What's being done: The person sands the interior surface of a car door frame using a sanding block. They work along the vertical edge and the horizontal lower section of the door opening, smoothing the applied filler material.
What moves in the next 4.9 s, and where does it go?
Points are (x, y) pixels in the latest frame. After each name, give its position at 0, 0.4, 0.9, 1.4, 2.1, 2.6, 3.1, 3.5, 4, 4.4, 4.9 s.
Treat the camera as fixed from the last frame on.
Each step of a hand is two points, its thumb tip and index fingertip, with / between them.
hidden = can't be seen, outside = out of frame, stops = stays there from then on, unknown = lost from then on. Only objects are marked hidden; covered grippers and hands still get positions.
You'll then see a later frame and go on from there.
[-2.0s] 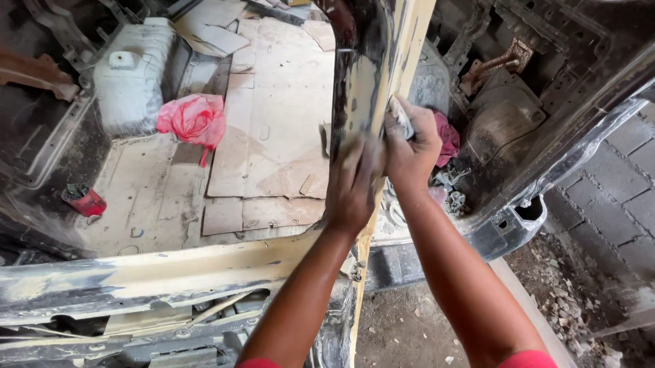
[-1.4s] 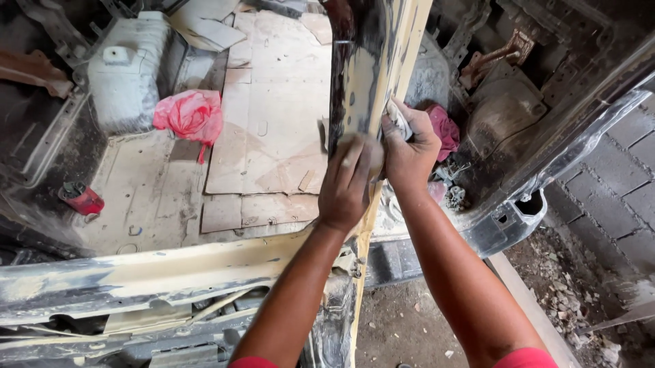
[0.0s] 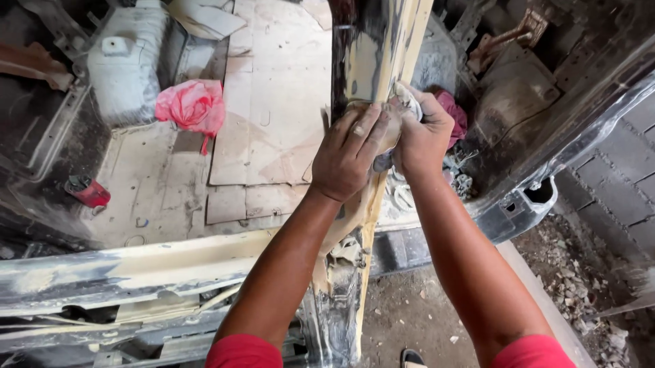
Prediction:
folded brown sandpaper: (375, 121) (385, 70) (389, 110) (388, 106) (379, 134) (372, 163) (371, 138) (372, 113) (367, 155) (372, 154) (374, 84)
crumpled whitish rag: (403, 106) (398, 122) (409, 113) (404, 128) (402, 113) (402, 115) (401, 119) (399, 123) (401, 120) (403, 117) (400, 125)
left hand: (373, 139)/(382, 115) (372, 99)/(388, 71) (372, 121)/(387, 101) (368, 115)/(390, 94) (361, 136)/(378, 118) (374, 174)/(374, 150) (362, 157)/(374, 146) (357, 136)/(371, 117) (349, 143)/(369, 131) (356, 157)/(375, 142) (359, 124)/(371, 104)
right hand: (396, 103)/(398, 88) (393, 109)/(396, 91) (392, 111)/(398, 91) (393, 114)/(396, 97) (393, 116)/(393, 94) (394, 110)/(396, 92) (393, 109)/(392, 92) (398, 110)/(397, 91) (396, 108)/(394, 94) (399, 109)/(397, 94) (401, 106)/(399, 93)

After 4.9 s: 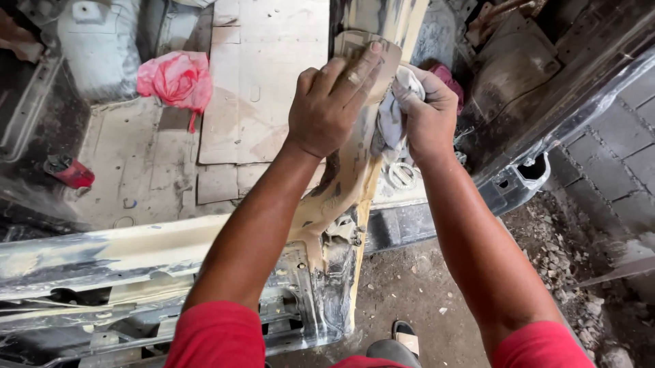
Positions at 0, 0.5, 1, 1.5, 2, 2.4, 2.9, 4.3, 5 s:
folded brown sandpaper: (372, 57) (361, 121) (371, 84) (367, 127) (376, 99) (372, 80) (364, 125) (319, 176) (298, 185)
crumpled whitish rag: (399, 102) (402, 89) (404, 97) (405, 90) (407, 96) (402, 101) (405, 81) (328, 71) (356, 41)
left hand: (356, 101)/(369, 80) (369, 138)/(374, 114) (365, 119)/(376, 93) (366, 138)/(375, 114) (366, 122)/(379, 96) (364, 121)/(374, 92) (362, 136)/(373, 111) (330, 182)/(330, 171) (305, 194)/(306, 183)
right hand: (401, 81)/(398, 67) (396, 81)/(395, 65) (402, 79)/(400, 64) (401, 79)/(400, 63) (401, 82)/(399, 66) (402, 82)/(402, 67) (398, 79)/(397, 65) (337, 107)/(334, 56) (368, 19)/(350, 16)

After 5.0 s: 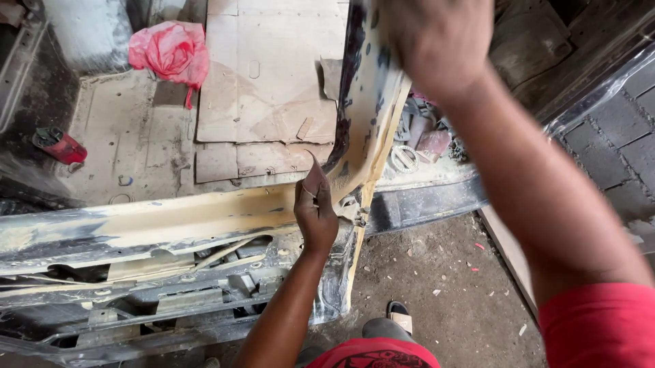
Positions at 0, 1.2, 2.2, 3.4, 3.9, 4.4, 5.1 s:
folded brown sandpaper: (314, 176) (268, 194) (354, 129) (365, 120) (372, 65) (364, 101) (375, 63)
crumpled whitish rag: (389, 26) (292, 197) (385, 141) (393, 136) (402, 143) (396, 141) (399, 136)
left hand: (322, 185)/(322, 173) (275, 205)/(271, 186) (375, 144)/(367, 121) (367, 141)/(366, 116) (378, 100)/(379, 75) (375, 112)/(377, 86) (387, 94)/(381, 65)
right hand: (405, 2)/outside (291, 220)/(285, 212) (380, 142)/(383, 128) (388, 138)/(392, 122) (386, 142)/(392, 127) (383, 143)/(388, 128) (383, 143)/(391, 134)

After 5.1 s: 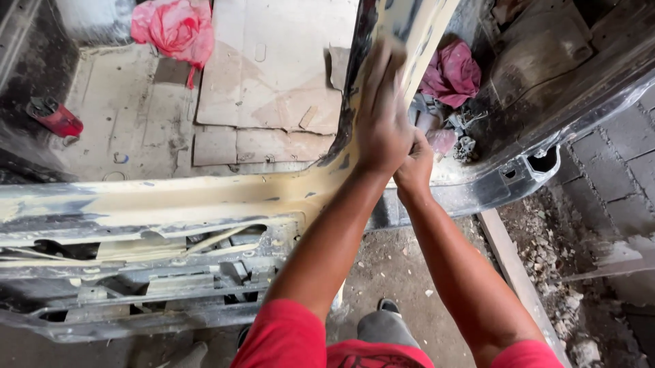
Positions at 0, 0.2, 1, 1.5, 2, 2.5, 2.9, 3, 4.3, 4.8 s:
folded brown sandpaper: (389, 55) (365, 157) (321, 181) (319, 188) (241, 193) (230, 199) (226, 198) (267, 200) (129, 207) (169, 208)
crumpled whitish rag: (402, 133) (403, 132) (396, 132) (397, 133) (404, 140) (325, 175) (313, 181) (312, 183) (287, 180) (270, 180)
left hand: (397, 88)/(395, 57) (365, 177)/(364, 159) (325, 193)/(323, 176) (323, 203)/(324, 188) (255, 205)/(257, 196) (243, 210)/(239, 197) (251, 215)/(250, 196) (277, 207)/(277, 196) (141, 220)/(141, 201) (183, 214)/(184, 195)
right hand: (387, 139)/(394, 131) (394, 135)/(399, 119) (391, 134)/(396, 118) (389, 133)/(395, 119) (399, 138)/(410, 130) (330, 181)/(321, 166) (321, 191)/(313, 170) (320, 191)/(311, 170) (289, 190)/(290, 180) (275, 191)/(275, 179)

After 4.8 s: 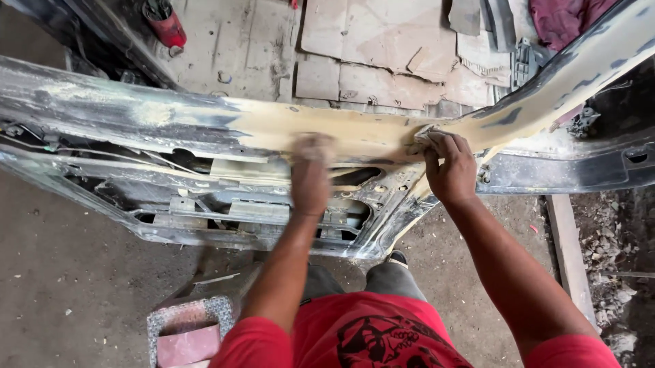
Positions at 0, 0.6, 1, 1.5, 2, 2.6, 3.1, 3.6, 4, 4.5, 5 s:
folded brown sandpaper: (313, 147) (228, 152) (256, 133) (342, 153) (486, 168) (521, 145) outside outside (649, 54) (644, 42) outside
crumpled whitish rag: (426, 137) (252, 141) (437, 140) (375, 176) (477, 185) (485, 154) (457, 134) (570, 55) (554, 68) (544, 81) (545, 84)
left hand: (325, 156)/(329, 136) (232, 169)/(230, 156) (256, 151)/(259, 144) (339, 164)/(342, 161) (472, 180)/(476, 173) (484, 148)/(485, 147) (459, 125)/(451, 133) (577, 54)/(559, 54) (564, 68)/(549, 64) (555, 78)/(542, 75) (554, 83)/(542, 80)
right hand: (428, 149)/(431, 137) (274, 152)/(255, 138) (442, 155)/(439, 145) (379, 187)/(380, 175) (475, 194)/(489, 180) (516, 151)/(515, 147) (633, 23)/(650, 1) (637, 65)/outside (625, 74)/(648, 55) (623, 58)/(646, 44) outside

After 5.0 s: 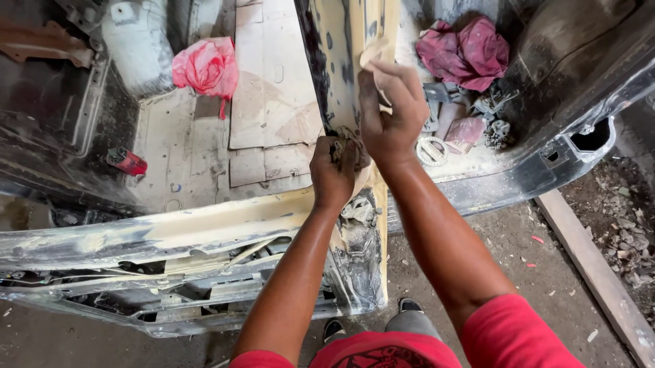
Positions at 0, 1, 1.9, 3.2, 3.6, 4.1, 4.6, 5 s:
folded brown sandpaper: (374, 55) (373, 116) (375, 100) (390, 54) (391, 77) (388, 101) (394, 98) (389, 105)
crumpled whitish rag: (346, 145) (349, 144) (385, 0) (350, 47) (349, 58) (351, 57) (355, 55) (351, 72)
left hand: (351, 143)/(344, 142) (351, 145)/(344, 138) (363, 9)/outside (360, 81)/(360, 47) (357, 81)/(355, 51) (359, 82)/(359, 54) (365, 78)/(361, 48) (357, 98)/(354, 71)
right hand: (366, 76)/(369, 71) (374, 134)/(372, 121) (370, 113)/(372, 105) (384, 59)/(381, 60) (383, 92)/(386, 78) (380, 113)/(379, 103) (385, 108)/(386, 95) (384, 108)/(384, 94)

